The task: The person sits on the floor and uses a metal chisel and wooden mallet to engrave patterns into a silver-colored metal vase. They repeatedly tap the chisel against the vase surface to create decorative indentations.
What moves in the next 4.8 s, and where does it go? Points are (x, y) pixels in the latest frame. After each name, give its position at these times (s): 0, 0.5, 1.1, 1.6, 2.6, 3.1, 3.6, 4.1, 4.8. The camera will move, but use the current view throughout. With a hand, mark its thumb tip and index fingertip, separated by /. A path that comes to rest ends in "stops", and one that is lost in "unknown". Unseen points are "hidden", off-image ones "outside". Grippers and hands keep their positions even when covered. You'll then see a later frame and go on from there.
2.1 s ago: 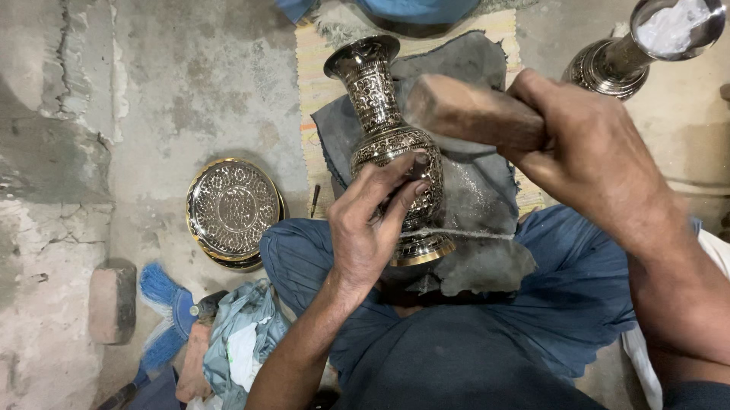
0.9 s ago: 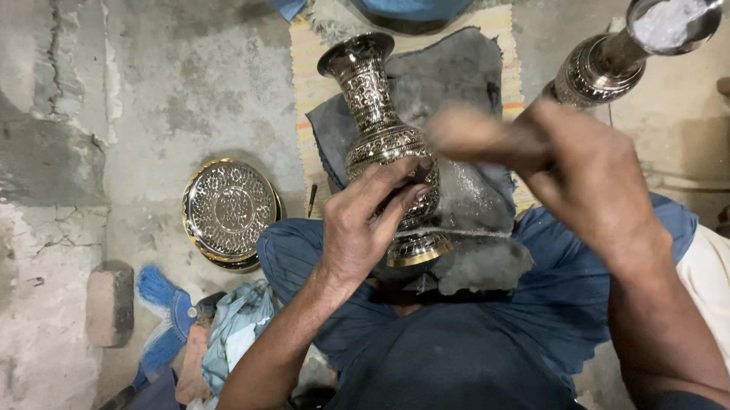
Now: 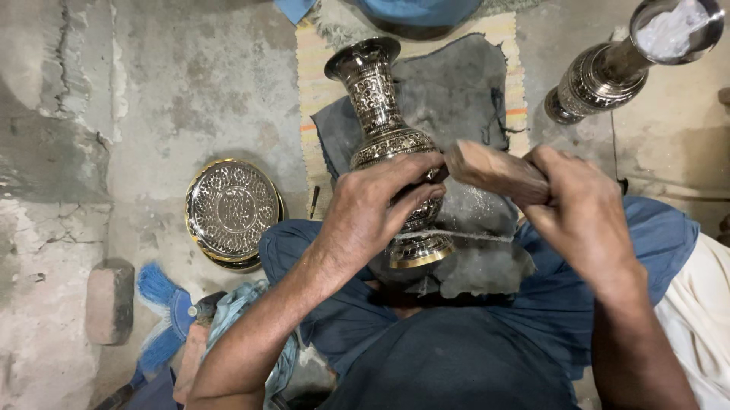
wooden stick mallet: (519, 181) (522, 168) (535, 88) (547, 91) (507, 105) (509, 109) (525, 111) (539, 131) (514, 119)
small metal chisel: (437, 174) (432, 172) (405, 178) (401, 176) (404, 164) (406, 168) (404, 182) (416, 174) (398, 164)
left hand: (439, 196)/(440, 160) (432, 196)/(436, 168) (415, 191)/(399, 164) (408, 184)/(392, 158) (410, 184)/(395, 153) (416, 183)/(400, 154) (416, 191)/(396, 163) (424, 186)/(413, 153) (411, 178)/(394, 148)
right hand: (527, 193)/(531, 172) (531, 187)/(540, 162) (512, 101)/(511, 62) (516, 107)/(519, 75) (509, 129)/(518, 93) (512, 132)/(527, 92) (517, 133)/(526, 86) (527, 137)/(535, 119) (499, 128)/(501, 106)

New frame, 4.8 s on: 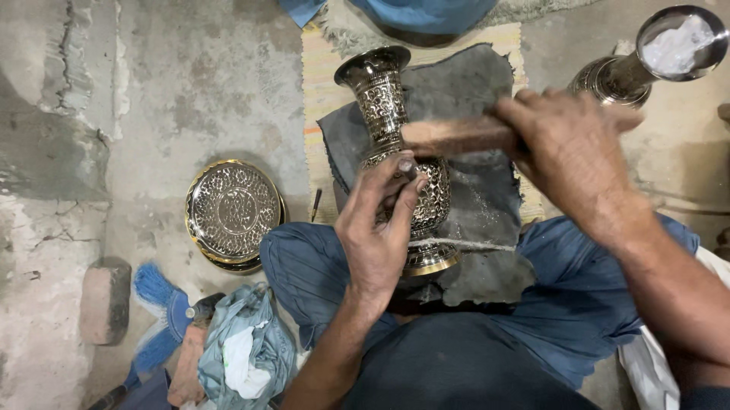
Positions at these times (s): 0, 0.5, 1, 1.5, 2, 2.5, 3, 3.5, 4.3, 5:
wooden stick mallet: (519, 130) (534, 77) (542, 91) (537, 88) (513, 86) (519, 79) (524, 80) (525, 109) (546, 120) (500, 74)
small metal chisel: (405, 172) (406, 176) (408, 178) (409, 168) (412, 165) (414, 165) (407, 179) (408, 177) (406, 199) (393, 176)
left hand: (417, 185)/(401, 156) (415, 187)/(400, 165) (414, 185)/(396, 160) (420, 184)/(401, 157) (419, 184)/(401, 153) (425, 184)/(406, 155) (423, 191)/(400, 165) (421, 191)/(401, 163) (429, 193)/(410, 171) (414, 183)/(389, 165)
right hand: (504, 138)/(507, 116) (507, 94)/(512, 54) (523, 104)/(520, 67) (523, 115)/(526, 73) (526, 118)/(524, 77) (522, 122)/(528, 87) (519, 117)/(537, 80) (539, 136)/(548, 98) (536, 139)/(533, 112) (497, 100)/(495, 50)

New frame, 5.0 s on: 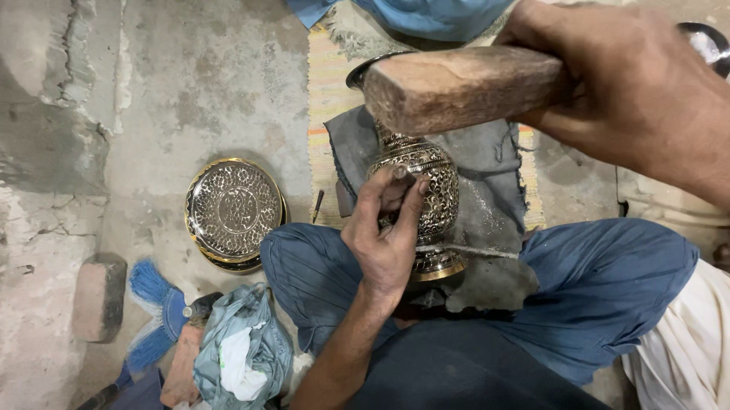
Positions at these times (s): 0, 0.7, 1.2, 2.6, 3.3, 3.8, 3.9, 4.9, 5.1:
wooden stick mallet: (513, 82) (528, 105) (514, 95) (519, 132) (535, 179) (508, 181) (517, 176) (570, 164) (553, 170)
small metal chisel: (400, 180) (405, 175) (406, 167) (394, 223) (419, 187) (438, 159) (452, 162) stops
left hand: (420, 187)/(397, 169) (419, 183)/(397, 164) (422, 183)/(399, 158) (420, 203)/(394, 190) (413, 214)/(383, 203) (439, 184)/(449, 145) (438, 185)/(449, 151) (438, 189)/(454, 153) (438, 191)/(454, 155)
right hand: (510, 108)/(509, 59) (523, 112)/(526, 75) (528, 115)/(534, 78) (542, 141)/(527, 105) (528, 159)/(520, 132) (508, 198)/(512, 167) (511, 200)/(519, 158) (535, 174)/(555, 159) (533, 176)/(549, 165)

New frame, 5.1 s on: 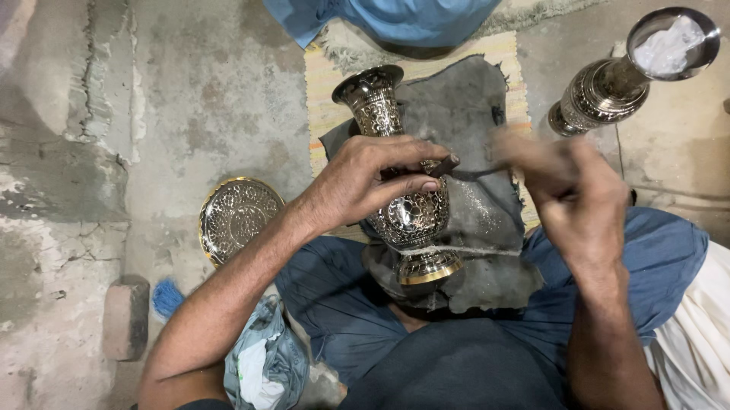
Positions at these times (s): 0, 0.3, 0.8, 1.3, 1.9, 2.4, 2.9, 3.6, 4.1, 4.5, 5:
wooden stick mallet: (547, 165) (575, 159) (550, 182) (525, 183) (584, 180) (546, 194) (530, 166) (531, 96) (477, 116) stops
small metal chisel: (443, 166) (443, 167) (444, 169) (445, 172) (443, 160) (457, 174) (421, 157) (406, 184) (407, 185) (410, 183) (412, 180)
left hand: (432, 195)/(445, 159) (431, 194)/(444, 160) (429, 194)/(445, 161) (435, 195)/(452, 161) (432, 182)/(442, 149) (444, 195)/(462, 162) (424, 183)/(427, 148) (423, 197)/(407, 171) (421, 200)/(403, 175) (417, 202)/(405, 176) (423, 202)/(404, 174)
right hand: (529, 173)/(543, 160) (524, 175)/(550, 168) (519, 185)/(538, 175) (530, 196)/(544, 184) (545, 170)/(557, 171) (530, 200)/(548, 186) (529, 179)/(540, 158) (508, 111)/(510, 82) (483, 134)/(476, 93) (481, 144)/(471, 102) (485, 143)/(481, 110)

